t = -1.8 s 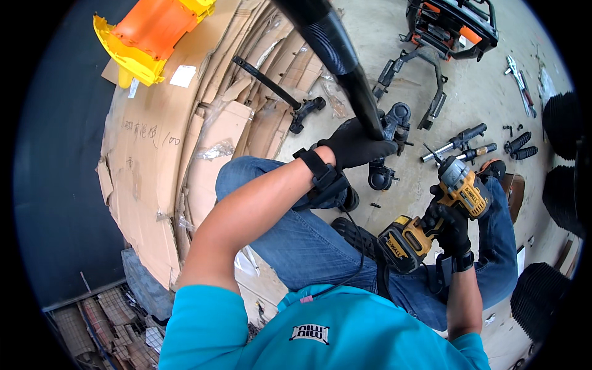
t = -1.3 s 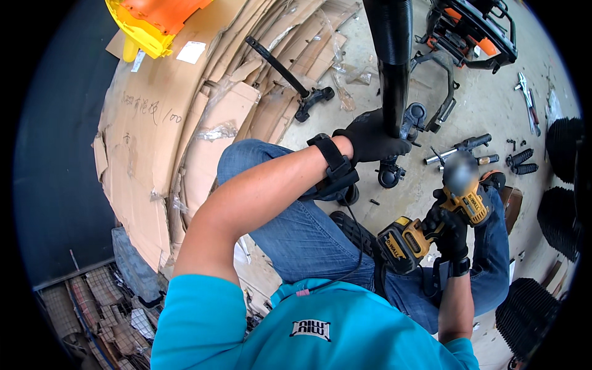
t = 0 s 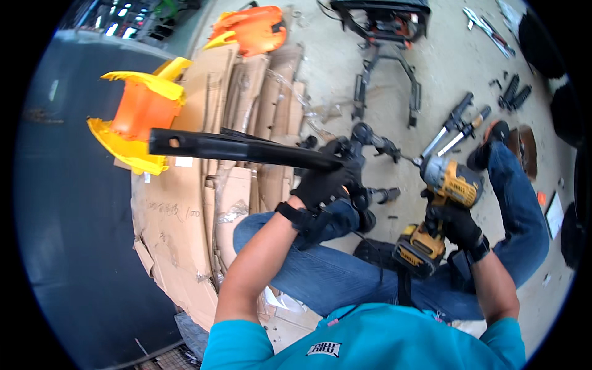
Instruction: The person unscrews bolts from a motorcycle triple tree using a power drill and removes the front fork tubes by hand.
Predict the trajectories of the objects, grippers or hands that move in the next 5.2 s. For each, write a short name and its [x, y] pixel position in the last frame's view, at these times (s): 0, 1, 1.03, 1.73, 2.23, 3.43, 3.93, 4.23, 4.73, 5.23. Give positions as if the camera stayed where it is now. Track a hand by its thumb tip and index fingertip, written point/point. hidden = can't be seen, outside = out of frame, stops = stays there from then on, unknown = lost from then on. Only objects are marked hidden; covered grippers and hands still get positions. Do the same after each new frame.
yellow DeWalt cordless impact drill: [442, 202] [442, 199] [442, 199] [442, 200] [442, 197] [426, 229] [446, 214] [446, 199] [446, 192] [444, 192]
black triple tree fork assembly with long stem: [319, 162] [332, 164] [333, 164] [336, 163] [328, 160] [242, 149] [296, 142] [305, 137] [301, 143] [307, 141]
black and chrome fork tube: [384, 145] [398, 146] [398, 145] [400, 148] [397, 150] [336, 147] [375, 136] [383, 123] [378, 137] [384, 139]
left hand: [355, 163]/[346, 142] [272, 141]/[275, 167] [273, 140]/[276, 167] [325, 171]/[321, 110] [282, 131]/[291, 152] [213, 110]/[207, 124] [249, 103]/[249, 124] [271, 113]/[279, 135] [303, 123]/[302, 130] [331, 146]/[330, 117]
right hand: [434, 211]/[426, 194] [434, 207]/[424, 191] [434, 207]/[424, 192] [434, 208]/[423, 194] [426, 205]/[427, 193] [444, 198]/[431, 196] [440, 214]/[440, 199] [433, 212]/[433, 203] stops

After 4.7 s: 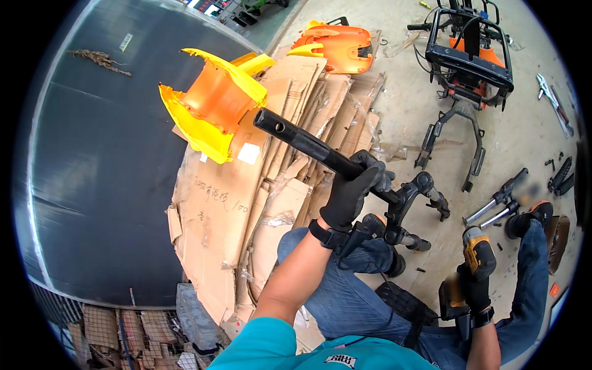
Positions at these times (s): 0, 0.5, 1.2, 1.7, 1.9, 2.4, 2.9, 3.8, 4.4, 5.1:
yellow DeWalt cordless impact drill: [475, 261] [474, 261] [473, 264] [474, 263] [475, 261] [456, 259] [448, 259] [443, 271] stops
black triple tree fork assembly with long stem: [372, 183] [377, 184] [388, 196] [388, 195] [386, 189] [402, 182] [401, 164] [437, 184] [507, 236] [521, 229]
bare black triple tree with stem: [335, 168] [335, 168] [335, 168] [335, 168] [335, 168] [335, 168] [335, 168] [335, 168] [338, 169] [345, 145]
black and chrome fork tube: [438, 200] [442, 203] [452, 204] [452, 203] [446, 205] [426, 209] [413, 207] [438, 196] [448, 208] [469, 211]
left hand: [379, 166]/[376, 172] [397, 195]/[403, 168] [405, 214]/[414, 191] [405, 214]/[413, 197] [409, 213]/[416, 199] [415, 209]/[415, 197] [411, 194]/[407, 188] [391, 184]/[392, 181] [341, 160]/[337, 160] [331, 130]/[337, 120]
right hand: [460, 272]/[462, 268] [457, 273]/[460, 267] [455, 276]/[458, 269] [456, 278]/[459, 270] [458, 274]/[460, 269] [452, 268]/[463, 257] [443, 266]/[458, 259] [419, 215]/[419, 207] [475, 238]/[473, 231] [488, 234]/[482, 229]

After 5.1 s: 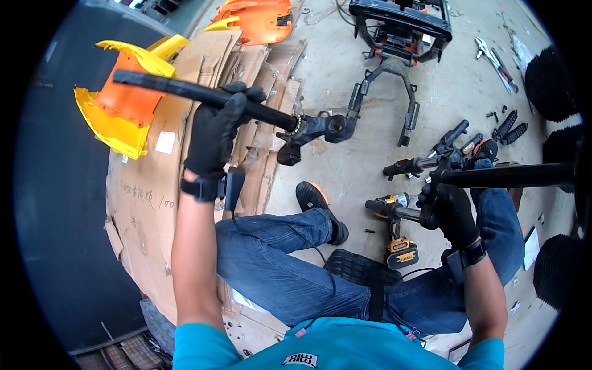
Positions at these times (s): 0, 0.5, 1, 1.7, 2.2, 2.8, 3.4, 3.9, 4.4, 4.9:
black triple tree fork assembly with long stem: [476, 178] [467, 171] [466, 170] [465, 171] [473, 170] [469, 172] [472, 173] [467, 173] [465, 179] [465, 179]
bare black triple tree with stem: [259, 111] [273, 114] [263, 116] [294, 127] [311, 132] [251, 115] [243, 122] [257, 133] [257, 133] [250, 137]
black and chrome fork tube: [413, 166] [417, 167] [424, 168] [419, 166] [414, 165] [410, 165] [410, 166] [407, 163] [401, 159] [397, 158]
left hand: [240, 96]/[248, 86] [199, 92]/[227, 80] [233, 113]/[234, 101] [225, 94]/[245, 93] [267, 93]/[272, 105] [265, 101]/[264, 106] [262, 103]/[259, 111] [257, 119]/[254, 126] [262, 130]/[262, 133] [276, 146]/[272, 150]
right hand: [440, 187]/[431, 182] [436, 178]/[426, 176] [444, 175]/[433, 170] [446, 176]/[434, 172] [449, 178]/[438, 174] [445, 179]/[436, 178] [444, 180]/[436, 176] [440, 182]/[432, 181] [435, 188]/[427, 181] [430, 186]/[423, 179]

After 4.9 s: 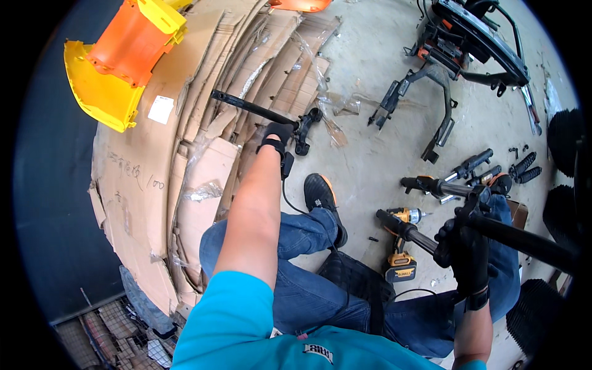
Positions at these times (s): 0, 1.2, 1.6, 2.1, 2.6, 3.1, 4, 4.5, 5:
yellow DeWalt cordless impact drill: [401, 243] [401, 243] [401, 243] [401, 243] [400, 233] [435, 236] [441, 247] stops
black triple tree fork assembly with long stem: [495, 230] [358, 150] [333, 134] [336, 144] [342, 159] [343, 149] [343, 147] [347, 150] [342, 150]
black and chrome fork tube: [435, 186] [433, 199] [423, 189] [419, 180] [420, 182] [417, 180] [412, 174] stops
left hand: [290, 126]/[284, 128] [388, 189]/[397, 172] [366, 159]/[373, 141] [370, 163]/[373, 142] [374, 177]/[375, 149] [376, 173]/[375, 147] [372, 169]/[375, 152] [375, 174]/[375, 155] [375, 175]/[374, 152]
right hand: [462, 227]/[453, 214] [387, 216]/[384, 197] [382, 231]/[384, 223] [415, 236]/[425, 231] [385, 233]/[405, 225] [415, 229]/[417, 228] [425, 236]/[410, 214] [421, 231]/[412, 210] [422, 230]/[410, 212]

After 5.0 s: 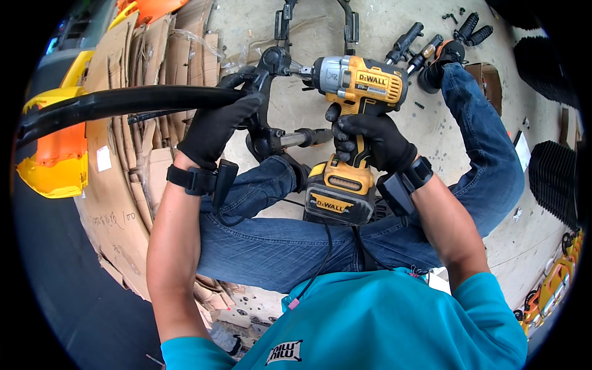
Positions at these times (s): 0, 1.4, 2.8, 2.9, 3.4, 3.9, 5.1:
yellow DeWalt cordless impact drill: [354, 120] [362, 119] [368, 134] [369, 129] [363, 124] [381, 118] [395, 171]
black and chrome fork tube: [300, 72] [301, 73] [296, 70] [297, 70] [303, 72] [315, 79] hidden
left hand: [258, 98]/[256, 80] [249, 99]/[250, 82] [247, 98]/[252, 84] [245, 96]/[248, 83] [248, 98]/[252, 84] [248, 97]/[251, 81] [254, 96]/[256, 77]
right hand: [345, 123]/[327, 112] [347, 126]/[329, 114] [340, 117]/[321, 116] [344, 117]/[323, 113] [346, 121]/[326, 116] [364, 130]/[359, 113] [283, 81]/[281, 61]

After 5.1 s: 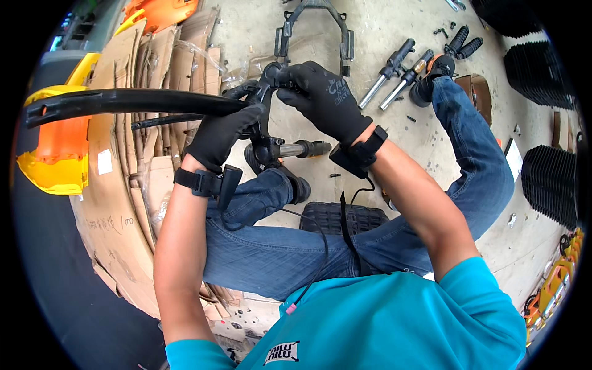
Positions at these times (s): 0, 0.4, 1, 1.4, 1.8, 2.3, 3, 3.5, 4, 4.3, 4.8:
yellow DeWalt cordless impact drill: [387, 198] [387, 198] [387, 198] [387, 198] [387, 198] [387, 198] [387, 198] [377, 162] [376, 129] [350, 150] [337, 166]
black triple tree fork assembly with long stem: [222, 106] [219, 106] [218, 115] [176, 132] [165, 137] [172, 144] [199, 125] [198, 112] [201, 112] [198, 115] [200, 118]
black and chrome fork tube: hidden [309, 94] [309, 90] [328, 70] [311, 92] [305, 92] [313, 84] stops
small dark bolt: [280, 83] [325, 87] hidden hidden hidden hidden [341, 134] [341, 134] [341, 134] hidden hidden
left hand: [257, 108]/[258, 90] [256, 109]/[258, 92] [258, 104]/[255, 86] [221, 105]/[215, 75] [190, 117]/[188, 94] [198, 125]/[195, 106] [228, 108]/[224, 91] [228, 98]/[228, 83] [231, 98]/[228, 82] [233, 102]/[230, 85] [233, 105]/[230, 87]
right hand: [284, 94]/[283, 75] [325, 97]/[328, 91] [311, 99]/[316, 77] [310, 78]/[318, 79] [288, 96]/[292, 87] [271, 103]/[271, 101] [341, 103]/[342, 102] [368, 169]/[381, 156] [361, 133]/[365, 120] [339, 160]/[327, 146] [326, 174]/[309, 163]

